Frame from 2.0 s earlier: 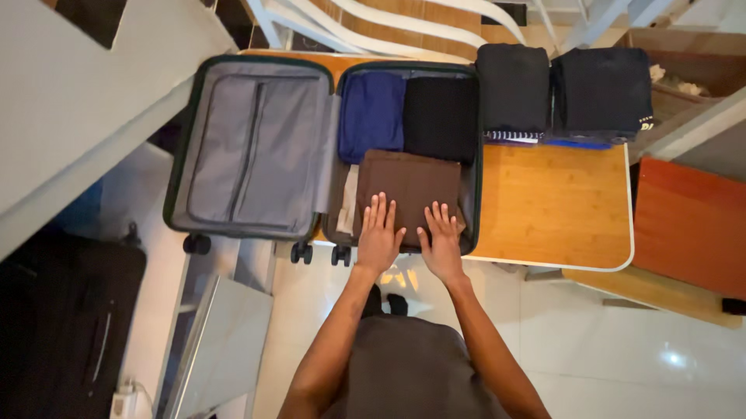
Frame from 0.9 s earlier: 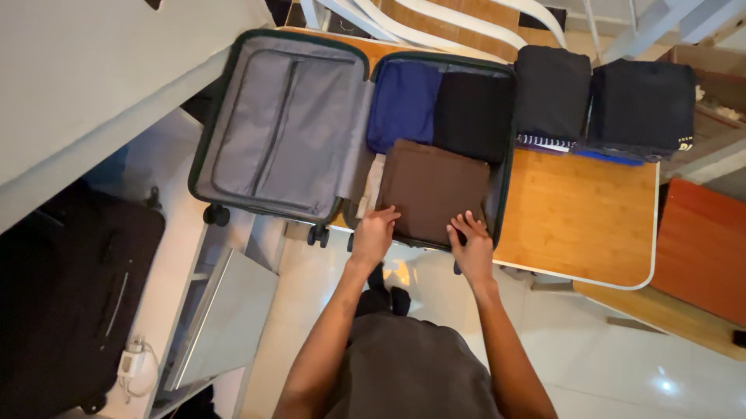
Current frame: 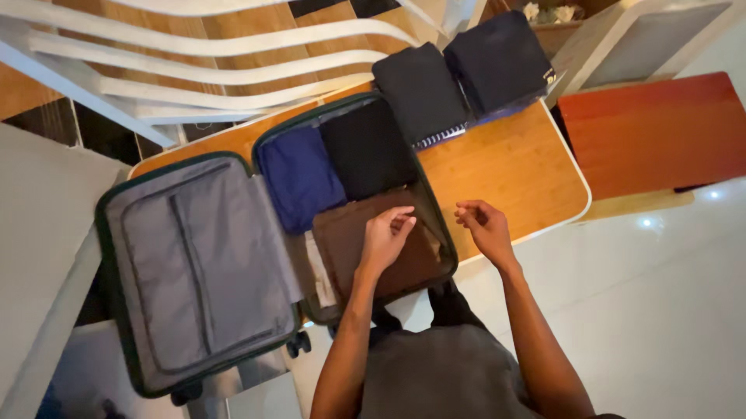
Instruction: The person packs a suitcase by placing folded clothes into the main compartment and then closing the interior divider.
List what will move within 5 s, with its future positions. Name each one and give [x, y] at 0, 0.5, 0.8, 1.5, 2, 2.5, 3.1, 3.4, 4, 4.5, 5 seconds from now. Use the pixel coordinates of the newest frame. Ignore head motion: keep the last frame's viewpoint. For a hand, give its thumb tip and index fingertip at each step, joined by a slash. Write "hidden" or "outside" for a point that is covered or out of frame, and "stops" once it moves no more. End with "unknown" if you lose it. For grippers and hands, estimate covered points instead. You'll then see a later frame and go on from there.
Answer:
dark gray folded garment: [420, 91] [420, 91] [420, 91] [430, 101] [429, 103] [437, 97] [412, 143] [336, 158] [301, 180] [288, 173] [288, 176]
left hand: [413, 218]/[411, 206] [426, 152]/[413, 138] [419, 150]/[412, 139] [428, 115]/[413, 114] [426, 122]/[409, 117] [417, 106]/[412, 110] [384, 141]/[393, 138] [317, 155]/[314, 149] [294, 198]/[259, 188] [312, 180]/[285, 159] [313, 179]/[272, 139]
right hand: [461, 211]/[460, 206] [438, 157]/[430, 121] [432, 147]/[421, 122] [442, 146]/[436, 126] [446, 113]/[466, 96] [447, 89]/[441, 76] [438, 142]/[428, 113] [348, 148]/[352, 120] [328, 185]/[341, 166] [286, 151]/[286, 135] [292, 149]/[287, 130]

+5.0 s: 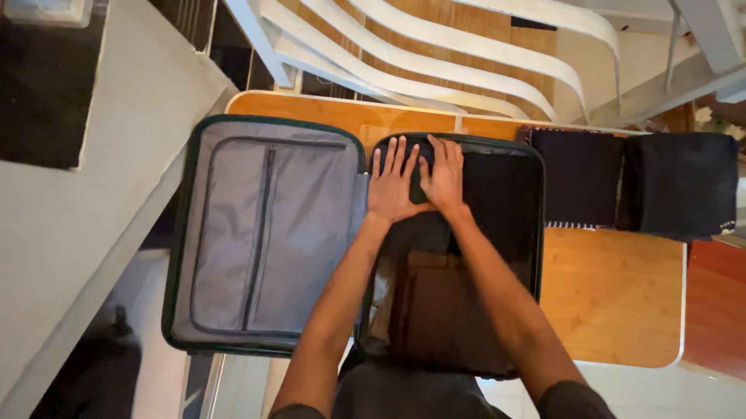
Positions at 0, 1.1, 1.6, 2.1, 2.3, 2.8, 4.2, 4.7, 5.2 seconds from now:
dark purple folded garment: [576, 178] [576, 178] [576, 178] [576, 178] [576, 178] [576, 178] [590, 169] stops
left hand: [436, 205]/[414, 144] [412, 215]/[405, 187] [418, 211]/[419, 180] [464, 264]/[465, 238] [472, 269]/[478, 244] [526, 255]/[531, 239] [566, 224]/[574, 189] [578, 260]/[566, 243] [585, 251]/[575, 239]
right hand: [425, 160]/[430, 139] [415, 206]/[429, 176] [420, 207]/[433, 176] [490, 268]/[495, 249] [493, 282]/[509, 256] [565, 260]/[562, 256] [595, 176]/[598, 164] [606, 171]/[606, 160] [595, 177]/[594, 167]

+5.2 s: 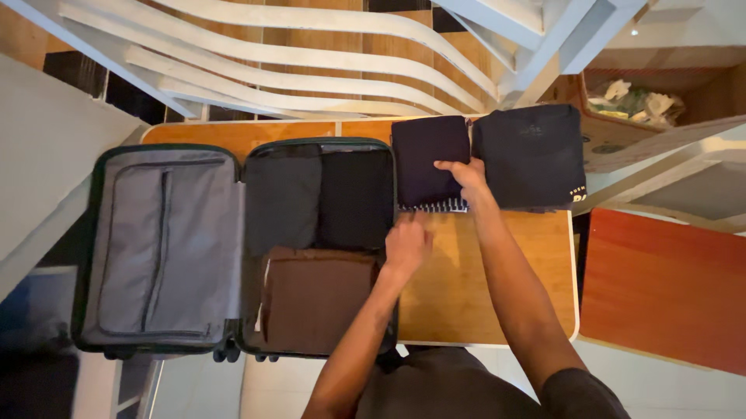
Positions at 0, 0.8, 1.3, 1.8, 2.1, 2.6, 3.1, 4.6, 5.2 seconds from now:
dark purple folded garment: [431, 159] [394, 203] [350, 195] [351, 194] [351, 199] [360, 189] stops
left hand: [425, 232]/[420, 223] [377, 207]/[373, 182] [323, 207]/[307, 198] [327, 179]/[309, 171] [327, 186]/[307, 168] [354, 183]/[347, 152] [352, 184]/[330, 148] [349, 194]/[341, 168] [373, 217]/[368, 203]
right hand: [437, 163]/[444, 153] [413, 209]/[419, 193] [377, 220]/[399, 195] [356, 192]/[369, 168] [350, 201]/[365, 175] [351, 173]/[365, 148] [350, 173]/[365, 147] [352, 198]/[372, 174] [374, 241]/[379, 221]

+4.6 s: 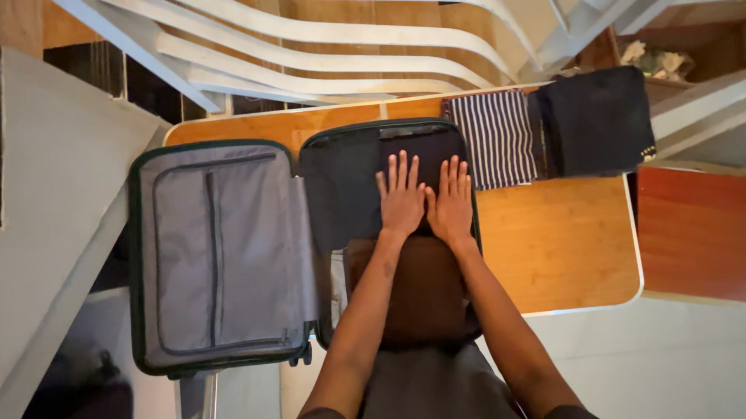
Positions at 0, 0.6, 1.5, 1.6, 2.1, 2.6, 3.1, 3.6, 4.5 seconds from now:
navy folded shirt with white print: [596, 122] [596, 122] [620, 120] [621, 119] [635, 116] [592, 185] [469, 254] [362, 206] [329, 177]
left hand: [422, 184]/[414, 157] [455, 206]/[445, 191] [581, 155]/[561, 146] [581, 146]/[566, 148] [611, 122]/[588, 110] [555, 185]/[526, 149] [433, 247]/[411, 220] [327, 204]/[307, 184] [316, 213]/[300, 206]
right hand: [429, 188]/[448, 162] [459, 230]/[461, 209] [627, 183]/[625, 174] [628, 181]/[622, 172] [665, 164]/[624, 164] [656, 189]/[601, 171] [495, 230]/[486, 224] [398, 192]/[399, 172] [363, 148]/[358, 127]

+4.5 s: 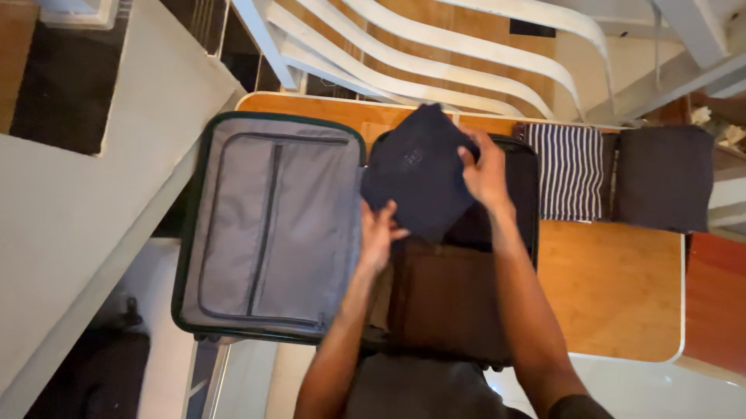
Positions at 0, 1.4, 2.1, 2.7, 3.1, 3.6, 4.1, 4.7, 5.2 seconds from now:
navy folded shirt with white print: [420, 173] [415, 173] [424, 188] [431, 187] [424, 189] [428, 191] [426, 192] [417, 175] [417, 175]
left hand: [391, 206]/[369, 196] [392, 148]/[393, 126] [382, 152]/[385, 149] [390, 177]/[369, 155] [397, 179]/[386, 154] [415, 176]/[403, 146] [418, 179]/[402, 149] [422, 181]/[413, 154] [454, 213]/[451, 181]
right hand: [460, 152]/[463, 130] [438, 164]/[437, 152] [456, 183]/[449, 179] [468, 178]/[486, 166] [447, 186]/[463, 162] [443, 180]/[469, 154] [437, 184]/[459, 158] [427, 188]/[457, 161] [472, 193]/[491, 167]

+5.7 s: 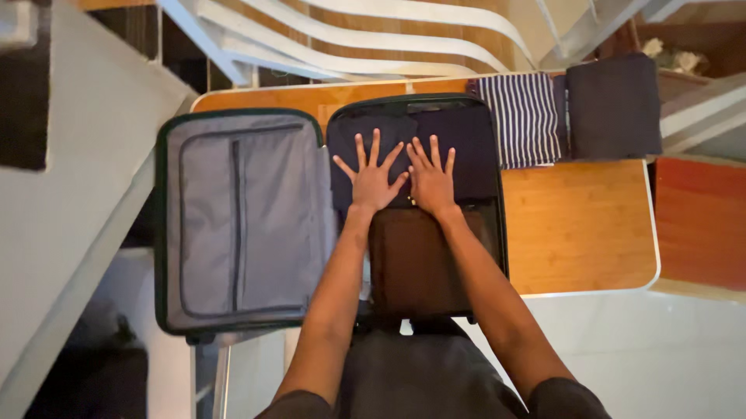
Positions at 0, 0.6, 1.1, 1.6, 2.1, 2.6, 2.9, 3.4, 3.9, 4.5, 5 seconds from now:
gray zippered suitcase divider: [245, 223] [245, 223] [245, 223] [245, 223] [245, 223] [245, 223] [245, 223] [245, 223] [246, 208] [206, 184] [234, 209]
left hand: [405, 177]/[400, 146] [369, 286]/[356, 267] [349, 311]/[341, 298] [294, 304]/[287, 301] [270, 303]/[263, 302] [164, 321]/[160, 317] [138, 316]/[137, 310] [167, 296]/[162, 287] [201, 209]/[189, 205] [175, 199]/[167, 188] [216, 240]/[207, 214]
right hand: [412, 169]/[410, 146] [410, 271]/[409, 245] [413, 283]/[413, 272] [296, 317]/[292, 304] [267, 325]/[259, 311] [171, 318]/[165, 312] [145, 309]/[142, 304] [164, 236]/[163, 235] [179, 156]/[185, 153] [246, 89]/[256, 88] [250, 102]/[257, 99]

